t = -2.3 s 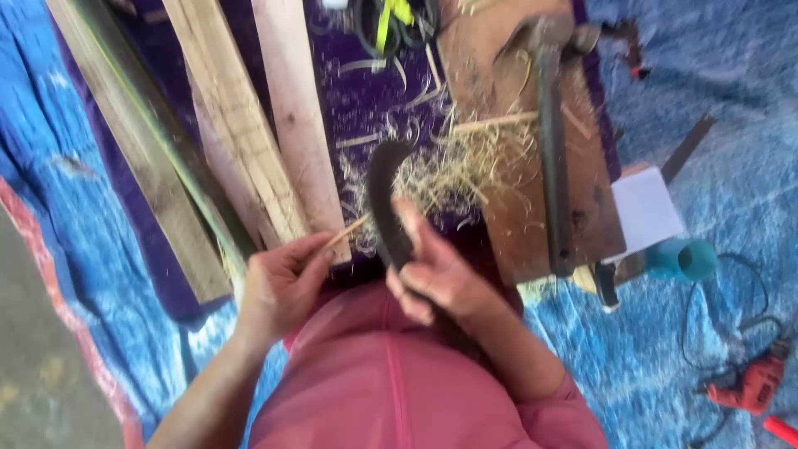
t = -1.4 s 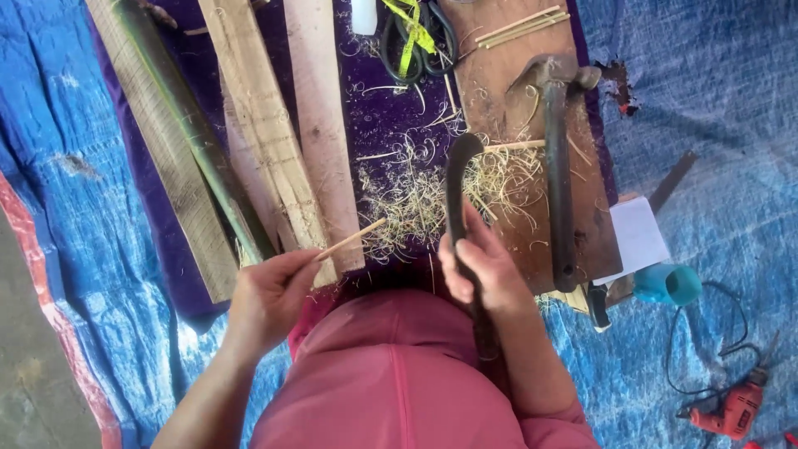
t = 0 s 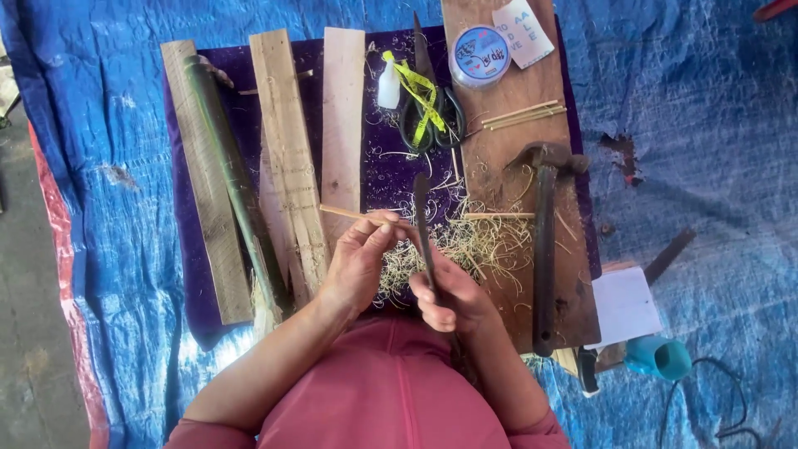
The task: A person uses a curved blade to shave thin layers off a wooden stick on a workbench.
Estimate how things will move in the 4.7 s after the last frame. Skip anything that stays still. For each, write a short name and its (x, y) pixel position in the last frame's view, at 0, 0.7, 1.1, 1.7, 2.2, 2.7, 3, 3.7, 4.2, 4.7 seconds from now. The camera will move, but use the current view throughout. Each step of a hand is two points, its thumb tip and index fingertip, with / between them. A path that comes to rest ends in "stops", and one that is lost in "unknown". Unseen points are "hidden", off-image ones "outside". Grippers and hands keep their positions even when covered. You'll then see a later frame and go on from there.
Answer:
dark curved blade: (425, 249) (401, 266) (405, 262) (379, 271) (372, 272) (377, 271) (418, 260) (376, 263) (417, 252) (372, 273)
thin wooden stick: (364, 217) (413, 238) (391, 249) (398, 244) (390, 242) (395, 244) (367, 246) (383, 239) (362, 253) (388, 249)
left hand: (394, 219)/(402, 215) (369, 259)/(381, 253) (361, 262)/(372, 254) (367, 261)/(375, 275) (359, 259)/(371, 275) (365, 264)/(368, 276) (344, 259)/(360, 262) (353, 259)/(365, 261) (328, 270)/(344, 264) (360, 266)/(369, 278)
right hand: (436, 269)/(407, 231) (407, 281)/(395, 235) (410, 277)/(395, 238) (385, 288)/(377, 234) (379, 291)/(374, 235) (385, 290)/(376, 238) (421, 271)/(414, 223) (384, 284)/(374, 232) (419, 266)/(409, 223) (378, 300)/(373, 236)

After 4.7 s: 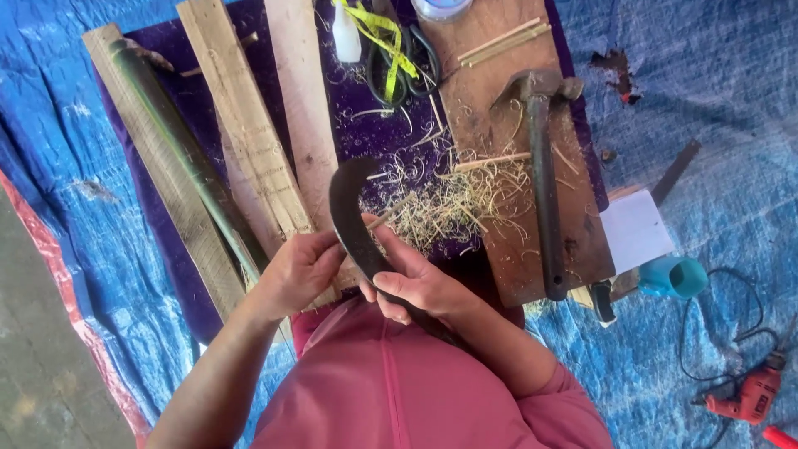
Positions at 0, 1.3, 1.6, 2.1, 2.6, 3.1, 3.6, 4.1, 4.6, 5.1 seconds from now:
dark curved blade: (363, 252) (363, 250) (438, 218) (362, 253) (386, 238) (364, 255) (360, 256) (359, 260) (397, 241) (447, 225)
thin wooden stick: (377, 223) (376, 222) (340, 234) (383, 224) (355, 236) (381, 225) (377, 230) (379, 228) (356, 237) (365, 236)
left hand: (349, 247)/(363, 257) (352, 247)/(361, 245) (311, 261)/(322, 253) (351, 247)/(359, 263) (345, 250)/(360, 237) (360, 246)/(372, 257) (355, 252)/(372, 253) (365, 237)/(391, 255) (343, 258)/(368, 233) (336, 262)/(352, 278)
right hand: (374, 279)/(357, 212) (378, 272)/(359, 209) (442, 227)/(424, 187) (374, 282)/(358, 215) (396, 270)/(398, 194) (375, 285)/(368, 213) (373, 283)/(360, 216) (372, 293)/(361, 218) (404, 273)/(399, 206) (445, 243)/(441, 190)

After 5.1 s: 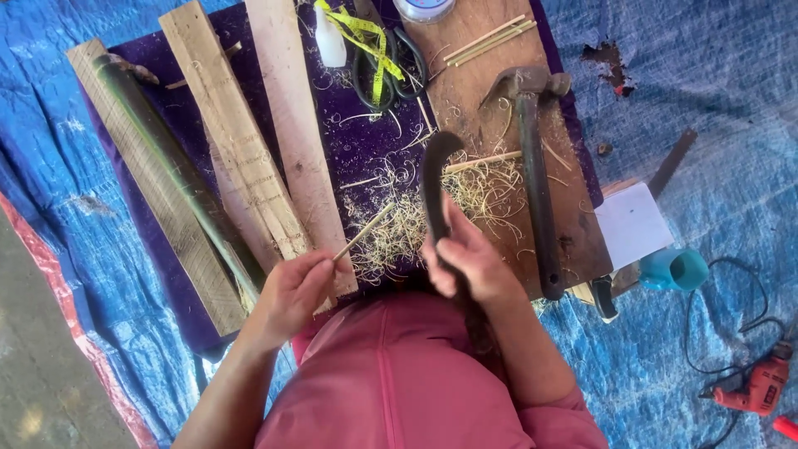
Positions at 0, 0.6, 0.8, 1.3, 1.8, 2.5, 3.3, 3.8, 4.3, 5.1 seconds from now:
dark curved blade: (439, 224) (460, 217) (359, 263) (358, 264) (374, 253) (448, 217) (359, 259) (359, 263) (391, 246) (426, 227)
thin wooden stick: (357, 239) (344, 233) (379, 229) (374, 233) (357, 236) (340, 249) (373, 234) (374, 238) (362, 243) (368, 250)
left hand: (329, 267)/(346, 283) (318, 264)/(331, 259) (339, 265)/(345, 256) (349, 265)/(361, 270) (333, 260)/(361, 263) (308, 281)/(326, 277) (339, 263)/(349, 268) (351, 258)/(362, 284) (342, 258)/(369, 259) (335, 274)/(343, 297)
right hand: (437, 243)/(431, 190) (463, 230)/(454, 184) (376, 289)/(358, 227) (376, 291)/(357, 227) (388, 279)/(372, 215) (448, 228)/(435, 183) (372, 285)/(353, 226) (374, 292)/(363, 223) (398, 275)/(384, 211) (434, 246)/(420, 201)

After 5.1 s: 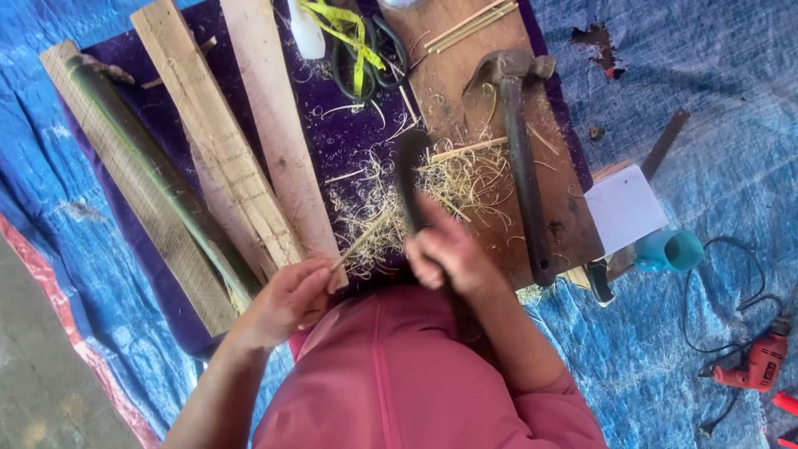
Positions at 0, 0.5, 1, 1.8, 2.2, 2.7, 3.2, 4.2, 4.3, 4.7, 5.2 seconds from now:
dark curved blade: (414, 218) (439, 207) (396, 238) (373, 231) (351, 244) (352, 248) (364, 240) (412, 219) (438, 212) (434, 207) (380, 231)
thin wooden stick: (357, 244) (357, 260) (332, 238) (376, 216) (362, 216) (366, 226) (367, 226) (359, 247) (345, 241) (363, 253) (352, 247)
left hand: (324, 270)/(333, 293) (330, 284)/(319, 311) (380, 234)/(377, 226) (341, 243)/(360, 251) (335, 243)/(350, 258) (344, 243)/(353, 267) (335, 255)/(358, 257) (327, 269)/(354, 265) (315, 269)/(339, 262) (327, 273)/(347, 289) (341, 261)/(351, 268)
right hand: (422, 237)/(407, 193) (441, 223)/(424, 181) (412, 266)/(378, 221) (385, 258)/(357, 229) (367, 273)/(339, 214) (370, 268)/(348, 217) (378, 266)/(363, 211) (420, 241)/(405, 192) (441, 230)/(431, 181) (436, 221)/(419, 186) (391, 261)/(370, 222)

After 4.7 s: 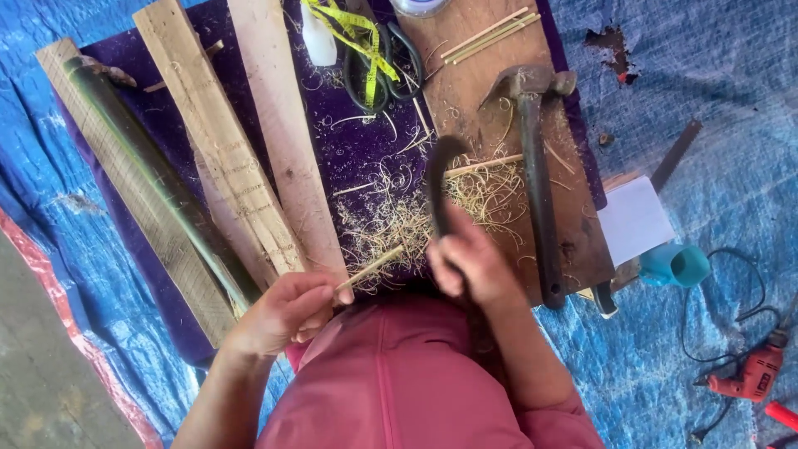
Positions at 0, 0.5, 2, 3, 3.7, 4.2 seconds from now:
dark curved blade: (441, 224) (384, 249) (357, 269) (427, 229) (372, 266) (369, 260)
thin wooden stick: (367, 271) (355, 264) (370, 248) (354, 255) (350, 259) (371, 247)
left hand: (329, 291)/(350, 307) (344, 278)/(354, 285) (344, 272)/(351, 296) (318, 282)/(342, 284) (339, 277)/(353, 277) (332, 267)/(353, 272)
right hand: (443, 239)/(426, 202) (396, 279)/(375, 238) (371, 294)/(351, 243) (429, 246)/(414, 202) (383, 292)/(363, 229) (381, 290)/(356, 245)

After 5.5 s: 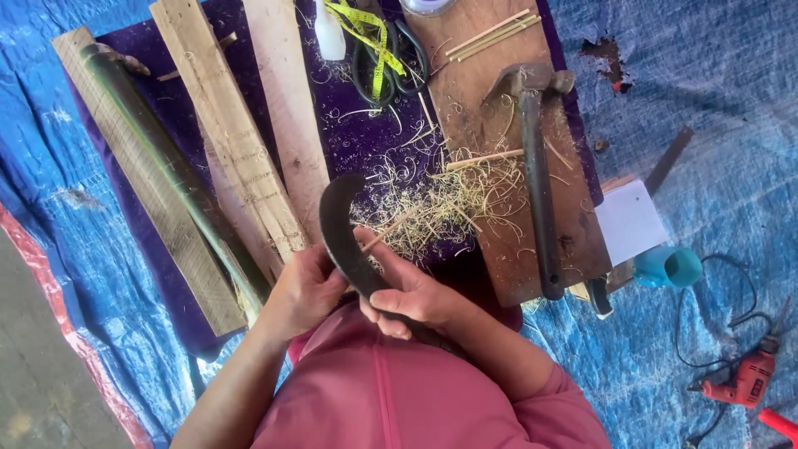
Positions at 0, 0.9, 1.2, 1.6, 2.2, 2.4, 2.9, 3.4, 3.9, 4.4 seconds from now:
dark curved blade: (354, 266) (370, 252) (418, 229) (391, 237) (421, 229) (353, 261) (395, 238) (430, 222) (368, 253) (400, 243)
thin wooden stick: (377, 239) (372, 238) (349, 244) (357, 246) (350, 240) (370, 235) (374, 237) (368, 232) (388, 225) (370, 237)
left hand: (358, 258)/(368, 262) (340, 265)/(359, 259) (323, 271)/(345, 264) (338, 266)/(358, 266) (327, 264)/(346, 262) (357, 240)/(368, 256) (346, 260)/(363, 241) (330, 264)/(344, 255) (358, 250)/(363, 279) (345, 255)/(355, 272)
right hand: (370, 303)/(351, 229) (382, 283)/(364, 221) (422, 256)/(414, 191) (398, 265)/(384, 209) (426, 255)/(421, 194) (369, 293)/(352, 222) (403, 265)/(391, 202) (432, 243)/(415, 204) (381, 285)/(365, 217) (410, 269)/(394, 204)

